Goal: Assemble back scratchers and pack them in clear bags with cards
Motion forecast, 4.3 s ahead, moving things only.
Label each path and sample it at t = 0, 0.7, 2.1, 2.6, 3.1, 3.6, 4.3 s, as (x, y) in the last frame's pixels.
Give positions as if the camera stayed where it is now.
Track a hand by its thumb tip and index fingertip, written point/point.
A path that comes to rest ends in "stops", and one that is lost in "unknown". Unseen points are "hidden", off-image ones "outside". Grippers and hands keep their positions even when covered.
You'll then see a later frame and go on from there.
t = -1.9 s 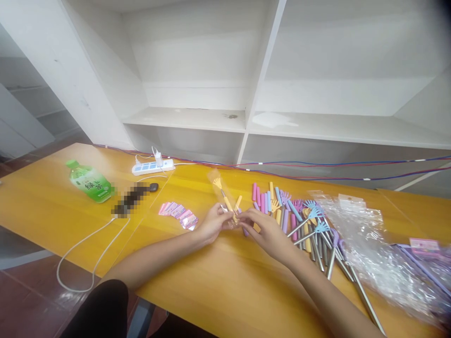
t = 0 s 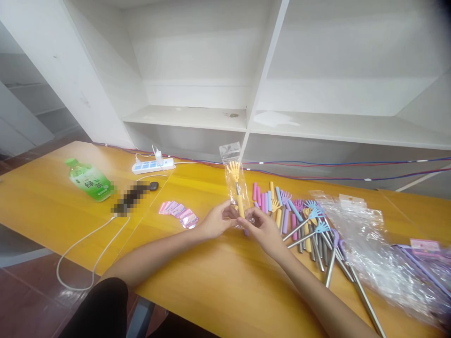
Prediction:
yellow back scratcher in clear bag: (237, 188) (241, 184) (243, 213) (240, 215) (233, 224) (225, 234) (225, 247)
small pink label card: (190, 221) (190, 221) (190, 221) (192, 218) (230, 210) (239, 220) (241, 226)
left hand: (245, 222)/(243, 208) (239, 214)/(240, 200) (203, 218)/(202, 211) (192, 223)/(195, 218) (229, 205)/(224, 207) (240, 216)/(232, 215) (236, 209)/(239, 195)
right hand: (239, 219)/(245, 221) (247, 213)/(245, 217) (239, 221)/(244, 225) (237, 223)/(240, 227) unknown

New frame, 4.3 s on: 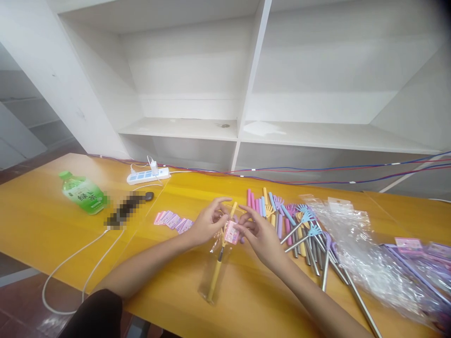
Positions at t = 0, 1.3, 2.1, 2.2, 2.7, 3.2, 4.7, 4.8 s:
yellow back scratcher in clear bag: (221, 255) (221, 259) (220, 255) (218, 251) (218, 260) (220, 264) (219, 280) (219, 281)
small pink label card: (232, 233) (243, 213) (251, 217) (242, 228) (240, 220) stops
left hand: (230, 216)/(232, 202) (231, 229)/(231, 203) (229, 220)/(232, 208) (227, 215)/(228, 205) (230, 223)/(234, 209) (235, 228)/(236, 212) (234, 220)/(230, 221) (234, 220)/(229, 221)
right hand: (236, 224)/(237, 208) (250, 210)/(248, 207) (252, 221)/(251, 226) (246, 227)/(248, 236) (243, 219)/(246, 230) (245, 222)/(248, 233) (248, 225)/(244, 222) (246, 225)/(245, 222)

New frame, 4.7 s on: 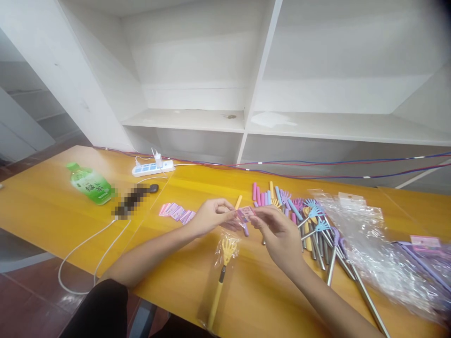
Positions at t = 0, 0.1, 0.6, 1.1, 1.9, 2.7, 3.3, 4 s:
yellow back scratcher in clear bag: (223, 270) (224, 271) (225, 270) (225, 272) (222, 271) (229, 253) (228, 248) (231, 257)
small pink label card: (244, 215) (244, 214) (239, 217) (235, 222) (227, 225) (238, 213) (240, 207) (237, 213)
right hand: (254, 218)/(250, 215) (252, 218)/(251, 215) (252, 219)/(241, 212) (247, 224)/(241, 219) (239, 229)/(232, 222) (251, 216)/(240, 207) (252, 223)/(240, 215) (250, 222)/(243, 220)

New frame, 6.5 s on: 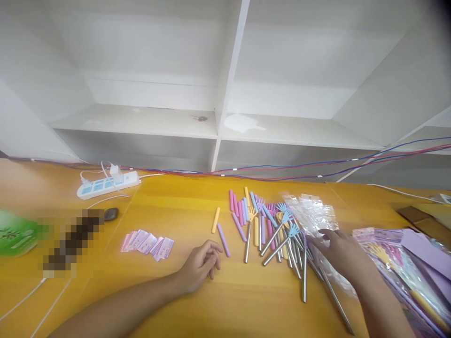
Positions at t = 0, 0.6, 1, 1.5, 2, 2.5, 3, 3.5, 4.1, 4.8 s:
telescopic metal rod with yellow claw: (248, 237) (248, 237) (248, 237) (248, 243) (251, 235) (256, 214) (251, 217) stops
left hand: (216, 254)/(220, 255) (219, 256)/(221, 258) (212, 252)/(219, 253) (216, 234)/(217, 232) (207, 230)/(213, 219) (213, 222)/(217, 220) stops
right hand: (310, 234)/(321, 232) (300, 232)/(300, 232) (265, 231)/(268, 236) (248, 225)/(252, 233) (245, 218)/(256, 225) (263, 205)/(261, 211) (259, 208)/(256, 214) (261, 209)/(258, 214) (259, 210)/(255, 214) (260, 211)/(255, 215)

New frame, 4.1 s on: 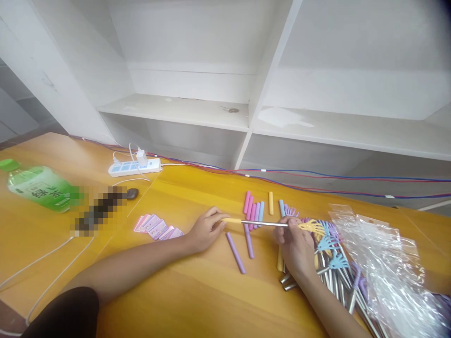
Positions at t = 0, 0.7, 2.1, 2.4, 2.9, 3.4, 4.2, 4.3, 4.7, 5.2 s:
yellow handle sleeve: (230, 221) (229, 222) (231, 224) (231, 225) (233, 228) (235, 231) (235, 231) (236, 230) (222, 210) (214, 201)
telescopic metal rod with yellow claw: (278, 224) (278, 225) (277, 227) (277, 228) (274, 231) (272, 234) (271, 235) (273, 233) (264, 219) (256, 212)
left hand: (226, 222)/(232, 219) (225, 223)/(232, 221) (226, 227)/(233, 223) (226, 227)/(233, 224) (227, 230)/(235, 226) (230, 232)/(238, 227) (231, 233)/(238, 229) (231, 233)/(238, 228) (223, 214)/(220, 210) (222, 212)/(215, 206)
right hand: (289, 218)/(283, 223) (290, 220)/(281, 225) (288, 223)/(277, 227) (285, 225)/(273, 228) (279, 228)/(268, 230) (275, 230)/(264, 233) (274, 231)/(262, 234) (275, 229)/(263, 227) (292, 222)/(291, 215) (276, 221)/(263, 209)

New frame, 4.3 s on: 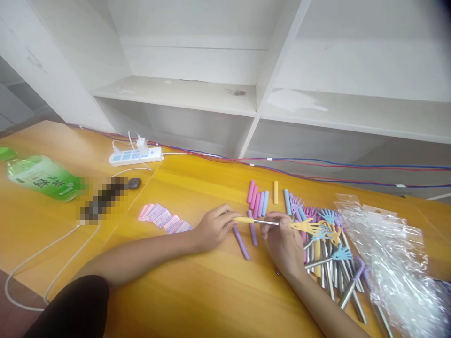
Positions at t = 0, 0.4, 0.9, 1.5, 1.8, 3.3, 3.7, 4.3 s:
yellow handle sleeve: (240, 220) (227, 201) (220, 193) (201, 188) (190, 174) (116, 130) (122, 133) (184, 167)
telescopic metal rod with yellow claw: (279, 223) (271, 209) (264, 202) (258, 199) (261, 186) (357, 168) (354, 168) (315, 186)
left hand: (236, 223)/(242, 218) (228, 205)/(225, 200) (229, 203)/(221, 197) (229, 194)/(233, 195) (213, 173)/(210, 181) (121, 134)/(125, 126) (126, 136)/(131, 130) (186, 178)/(204, 172)
right hand: (281, 219)/(268, 217) (300, 213)/(299, 206) (286, 212)/(273, 200) (284, 207)/(273, 201) (308, 193)/(303, 195) unknown

